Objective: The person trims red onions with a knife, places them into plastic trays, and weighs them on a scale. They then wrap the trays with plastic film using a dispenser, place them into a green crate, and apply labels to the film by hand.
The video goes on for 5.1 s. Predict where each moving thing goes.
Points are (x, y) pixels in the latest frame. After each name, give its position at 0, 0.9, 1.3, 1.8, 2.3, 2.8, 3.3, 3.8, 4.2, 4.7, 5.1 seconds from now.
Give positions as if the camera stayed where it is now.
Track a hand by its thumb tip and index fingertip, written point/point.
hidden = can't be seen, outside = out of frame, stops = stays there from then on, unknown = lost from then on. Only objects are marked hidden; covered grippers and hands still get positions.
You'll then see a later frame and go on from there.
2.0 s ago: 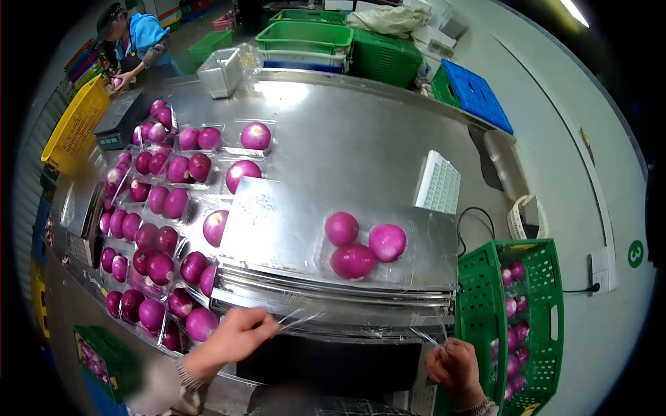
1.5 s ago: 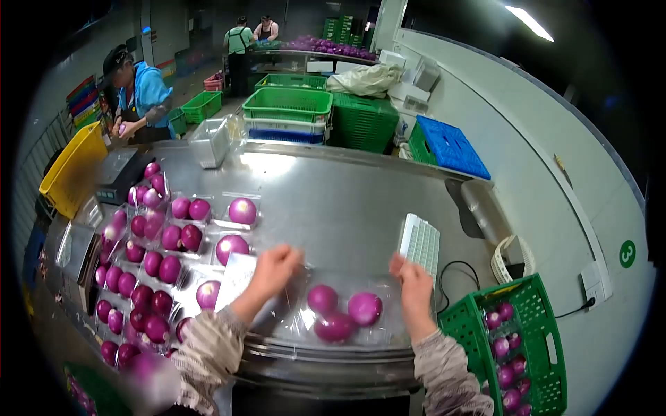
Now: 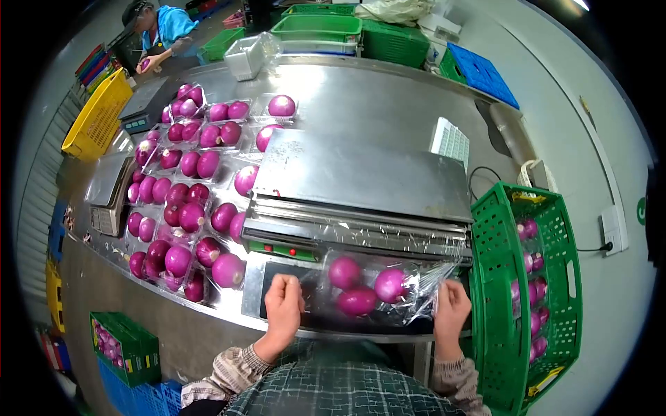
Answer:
clear tray of three red onions: (364, 286) (374, 387) (470, 339) (519, 344) hidden hidden hidden hidden hidden hidden hidden
clear tray of three red onions, one pale: (185, 104) (185, 104) (185, 104) (185, 104) (185, 104) (185, 104) (185, 104) (185, 104) (185, 104) (199, 96) (267, 83)
piece of clear plastic film: (369, 279) (390, 399) (490, 347) hidden hidden hidden hidden hidden hidden hidden hidden
left hand: (294, 279)/(297, 288) (401, 379)/(416, 361) (492, 355)/(501, 324) (415, 306)/(414, 302) (149, 293)/(151, 293) (137, 245)/(138, 253) (172, 197)/(172, 210) (161, 147)/(159, 156) (168, 108)/(164, 115) (181, 106)/(180, 104) (240, 97)/(241, 94)
right hand: (444, 285)/(442, 286) (363, 385)/(340, 375) (514, 332)/(502, 322) (522, 335)/(512, 335) (499, 216)/(500, 213) (192, 223)/(202, 229) (194, 206)/(208, 222) (206, 160)/(218, 167) (204, 88)/(211, 91) (216, 93)/(216, 94) (294, 84)/(297, 87)

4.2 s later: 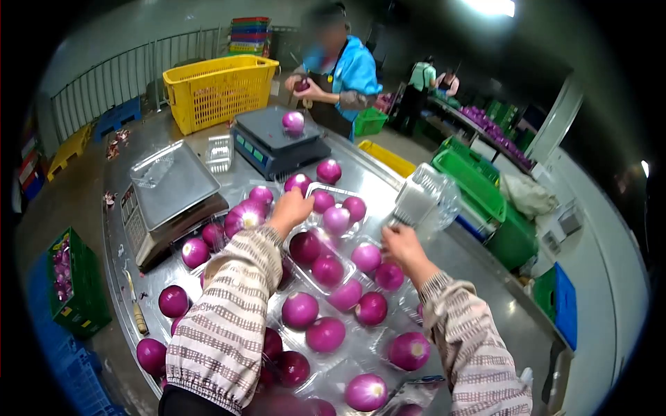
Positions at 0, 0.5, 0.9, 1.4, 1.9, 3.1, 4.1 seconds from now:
clear tray of three red onions, one pale: (337, 210) (358, 215) (491, 344) outside outside hidden hidden
left hand: (312, 197)/(299, 196) (327, 206)/(327, 200) (455, 341)/(455, 334) outside outside unknown
right hand: (383, 227)/(383, 233) (383, 235)/(380, 233) (513, 373)/(508, 370) outside unknown

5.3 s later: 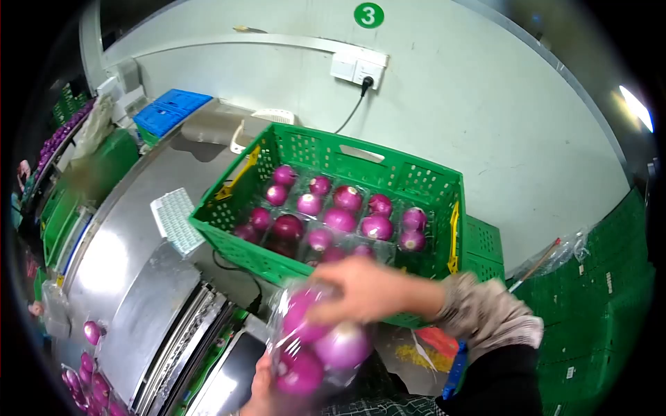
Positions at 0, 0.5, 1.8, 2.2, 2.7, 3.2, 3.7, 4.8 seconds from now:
clear tray of three red onions, one pale: (315, 343) (414, 278) hidden hidden hidden hidden hidden hidden
sheet of green and white labels: (179, 219) (179, 219) (187, 253) (200, 292) (245, 316) (254, 350) (260, 358) (266, 366)
piece of clear plastic film: (315, 343) (411, 274) hidden hidden hidden hidden hidden hidden
left hand: (298, 362)/(304, 333) (251, 312)/(256, 310) (77, 272)/(62, 242) (106, 365)/(88, 349) (147, 338)/(141, 335) (156, 347)/(153, 343) (162, 346)/(161, 348) (169, 348)/(168, 344)
right hand: (314, 304)/(313, 290) (395, 246)/(405, 251) (190, 225)/(180, 195) (233, 329)/(224, 291) (283, 327)/(274, 300) (288, 306)/(294, 301) (256, 312)/(249, 302) (278, 195)/(287, 193)

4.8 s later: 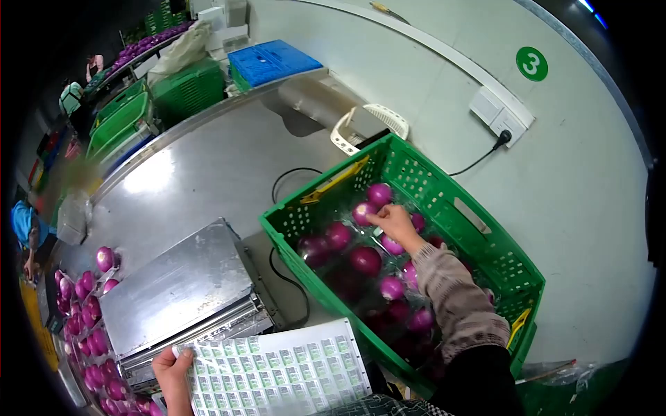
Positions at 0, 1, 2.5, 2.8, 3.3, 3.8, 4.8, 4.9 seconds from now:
sheet of green and white labels: (276, 376) (299, 379) (293, 361) (292, 360) (293, 353) (285, 356) (285, 369) (286, 366)
left hand: (188, 352)/(188, 347) (204, 360)/(204, 359) (202, 352)/(201, 347) (199, 358)/(196, 347) (198, 351)/(198, 348) (183, 351)/(183, 344) (171, 343)/(173, 342) (180, 340)/(182, 339)
right hand: (368, 220)/(377, 220) (375, 235)/(379, 227) (348, 223)/(345, 219) (351, 220)/(348, 217) (357, 218)/(354, 215) (362, 211)/(359, 208) (387, 256)/(385, 241) (416, 292)/(408, 273)

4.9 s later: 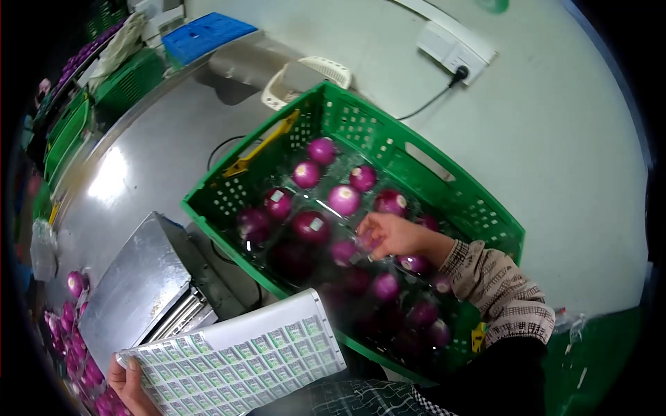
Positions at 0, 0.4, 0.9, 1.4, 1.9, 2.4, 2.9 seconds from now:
sheet of green and white labels: (237, 364) (282, 381) (327, 413) (351, 403) (314, 386) (300, 375) (320, 391)
left hand: (130, 356)/(133, 354) (165, 364)/(166, 357) (237, 393)/(232, 388) (258, 361)/(262, 362) (211, 353)/(208, 351) (193, 357)/(193, 357) (238, 365)/(238, 362)
right hand: (371, 259)/(359, 237) (404, 286)/(392, 270) (346, 383)/(329, 355) (380, 380)/(375, 372) (446, 325)/(446, 300) (465, 254)/(464, 244) (341, 362)/(318, 316)

